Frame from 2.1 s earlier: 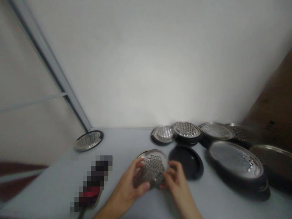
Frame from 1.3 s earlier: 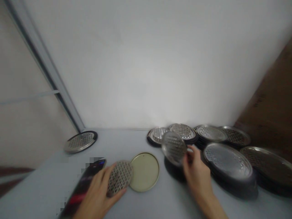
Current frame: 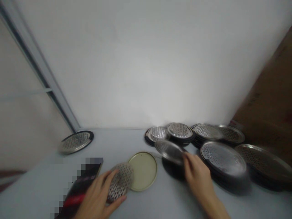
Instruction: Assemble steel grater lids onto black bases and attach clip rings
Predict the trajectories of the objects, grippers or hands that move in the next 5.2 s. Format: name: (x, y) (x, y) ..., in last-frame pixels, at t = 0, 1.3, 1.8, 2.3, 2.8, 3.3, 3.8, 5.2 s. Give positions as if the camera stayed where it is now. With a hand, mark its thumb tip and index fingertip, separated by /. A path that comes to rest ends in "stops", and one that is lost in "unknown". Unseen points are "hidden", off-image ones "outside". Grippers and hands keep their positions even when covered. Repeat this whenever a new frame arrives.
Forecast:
perforated steel lid: (171, 151) hidden hidden (175, 179) (143, 184) (144, 184) (144, 184) (137, 195)
perforated steel insert disc: (120, 182) (143, 172) (143, 171) (142, 188) hidden hidden hidden hidden
pale green round tin tray: (142, 171) (142, 171) (144, 172) (142, 191) hidden hidden hidden hidden
round black base: (176, 165) (176, 165) (176, 165) (176, 165) (176, 165) (176, 165) (176, 165) (149, 189)
left hand: (120, 191)/(117, 170) (141, 186)/(141, 157) (140, 190)/(139, 162) (136, 182)/(137, 161) (133, 214)/(133, 176) (134, 215)/(133, 175) (135, 215)/(134, 178) outside/(131, 184)

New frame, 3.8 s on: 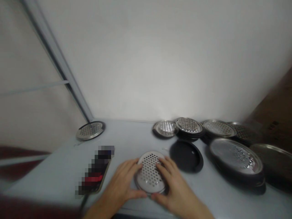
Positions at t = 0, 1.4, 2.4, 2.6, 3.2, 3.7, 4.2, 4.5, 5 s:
perforated steel lid: (152, 173) (145, 182) hidden hidden hidden hidden hidden hidden hidden
round black base: (187, 156) (157, 176) (173, 160) (189, 156) (176, 154) (179, 153) stops
small metal clip ring: (165, 150) (165, 150) (166, 150) (167, 150) (151, 152) (185, 159) (195, 169) (191, 163) (171, 177)
left hand: (144, 198)/(142, 167) (136, 210)/(139, 171) unknown
right hand: (155, 195)/(155, 166) (169, 173)/(164, 166) (184, 144)/(181, 140) (195, 142)/(193, 140) (183, 144)/(182, 140) (190, 161)/(184, 160) (204, 161)/(197, 165) (199, 163)/(191, 161) (176, 179)/(176, 176)

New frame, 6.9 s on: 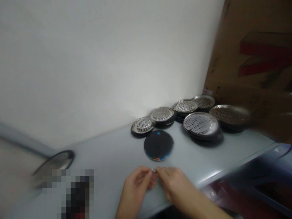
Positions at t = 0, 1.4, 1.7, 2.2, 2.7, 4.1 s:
small metal clip ring: (154, 171) (154, 172) (153, 173) (155, 172) (157, 155) (161, 155)
left hand: (156, 172)/(155, 176) (154, 173)/(153, 171) (151, 173)/(146, 171) (153, 175)/(154, 173) (154, 155)/(158, 157) (159, 159)/(161, 156)
right hand: (165, 183)/(154, 178) (165, 183)/(154, 178) (164, 185)/(153, 179) (155, 182)/(149, 172) (161, 156)/(157, 158) (166, 156)/(162, 159)

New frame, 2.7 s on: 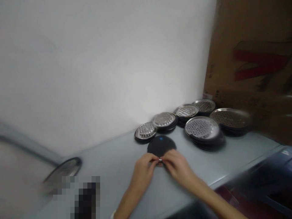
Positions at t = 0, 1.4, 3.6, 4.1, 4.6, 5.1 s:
round black base: (162, 150) (162, 150) (72, 160) stops
perforated steel lid: (146, 131) (146, 131) (146, 131) (146, 131) (146, 133) (152, 154)
perforated steel insert disc: (146, 130) (146, 130) (146, 130) (146, 130) (145, 132) (149, 154)
round steel tin tray: hidden hidden hidden hidden (143, 138) (145, 166)
round black base: (145, 136) (145, 136) (145, 136) (145, 136) (145, 141) (154, 165)
left hand: (158, 160)/(161, 162) (162, 164)/(164, 162) (74, 167)/(56, 172) (128, 148)/(129, 141) (139, 154)/(140, 145) (153, 201)/(155, 174)
right hand: (164, 161)/(160, 164) (169, 161)/(165, 164) (174, 164)/(168, 165) (174, 162)/(169, 164) (174, 161)/(169, 164) (167, 174)/(161, 171)

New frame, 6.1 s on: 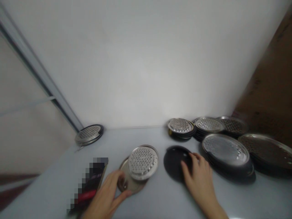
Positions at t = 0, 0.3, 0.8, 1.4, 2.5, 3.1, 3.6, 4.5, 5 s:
perforated steel lid: (144, 162) (142, 161) (154, 170) (154, 174) (177, 150) (177, 150) (169, 156) (165, 156) (161, 151)
perforated steel insert disc: (142, 161) (140, 160) (151, 168) (151, 169) (145, 174) (146, 175) (145, 176) (145, 176) (140, 175)
round steel tin tray: (133, 175) (131, 171) (131, 171) (131, 171) (131, 171) (140, 176) (139, 176) (142, 176) (138, 175)
left hand: (128, 189)/(126, 176) (135, 174)/(131, 154) (149, 190)/(148, 159) (153, 185)/(148, 157) (145, 189)/(146, 160) (131, 172)/(140, 162) (135, 168)/(140, 159) (151, 184)/(153, 175) (144, 197)/(145, 191)
right hand: (184, 162)/(189, 154) (177, 171)/(177, 164) (171, 184)/(168, 169) (169, 188)/(166, 178) (187, 166)/(190, 159) (187, 166)/(190, 159) (180, 170)/(182, 163) (176, 172)/(175, 165) (173, 171)/(164, 159)

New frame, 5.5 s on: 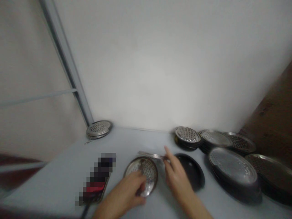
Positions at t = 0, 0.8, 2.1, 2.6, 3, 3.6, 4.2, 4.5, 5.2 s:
perforated steel lid: (153, 156) (146, 171) (149, 191) (162, 205) (164, 206) (175, 203) (182, 200) (190, 194) hidden
round steel tin tray: (141, 176) (135, 190) hidden hidden hidden hidden hidden hidden hidden
round black base: (188, 172) (188, 172) (185, 172) (183, 172) (193, 178) (187, 198) (188, 201) (198, 198) (180, 174)
left hand: (140, 199)/(143, 194) (132, 153)/(137, 153) outside/(143, 169) outside/(156, 181) outside/(155, 182) outside/(166, 182) outside/(177, 178) (191, 210)/(186, 179) (148, 166)/(153, 164)
right hand: (168, 166)/(159, 158) (158, 188)/(148, 175) (189, 172)/(191, 160) (197, 175)/(192, 162) (207, 181)/(205, 164) (199, 193)/(195, 186) (199, 193)/(196, 190) (218, 194)/(210, 180) (179, 148)/(179, 152)

